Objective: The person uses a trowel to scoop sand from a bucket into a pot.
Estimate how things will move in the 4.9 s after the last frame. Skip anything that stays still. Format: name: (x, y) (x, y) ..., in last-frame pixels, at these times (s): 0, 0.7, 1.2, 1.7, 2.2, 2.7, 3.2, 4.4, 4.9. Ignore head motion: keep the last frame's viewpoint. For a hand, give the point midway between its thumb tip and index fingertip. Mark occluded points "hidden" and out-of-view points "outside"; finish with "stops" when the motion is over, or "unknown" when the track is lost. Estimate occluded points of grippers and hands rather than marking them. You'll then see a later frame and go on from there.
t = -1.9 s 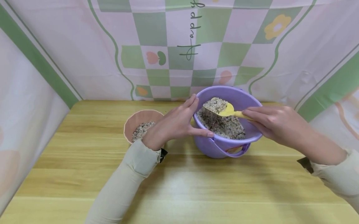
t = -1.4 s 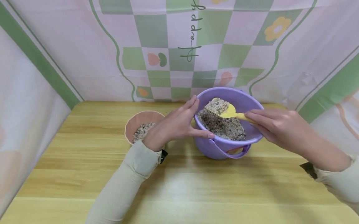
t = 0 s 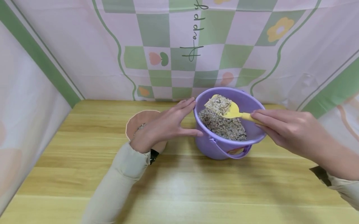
yellow plastic trowel: (234, 112) (227, 112) (219, 112) (208, 115) (197, 117) (185, 119) (177, 122) (170, 124) (168, 122)
left hand: (207, 117) (181, 120) (164, 128) (157, 129) unknown
right hand: (264, 122) (258, 121) (251, 122) (240, 123) (228, 125) (214, 125) (206, 123) (196, 122) (195, 119)

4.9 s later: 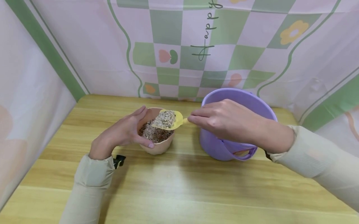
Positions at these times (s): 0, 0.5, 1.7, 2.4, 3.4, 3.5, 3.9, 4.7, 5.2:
yellow plastic trowel: (178, 121) (175, 121) (173, 122) (177, 117) (210, 100) (215, 100) (230, 103) (244, 115) (247, 123)
right hand: (206, 119) (201, 119) (201, 121) (207, 116) (235, 107) (239, 106) (255, 110) (268, 121) (269, 128)

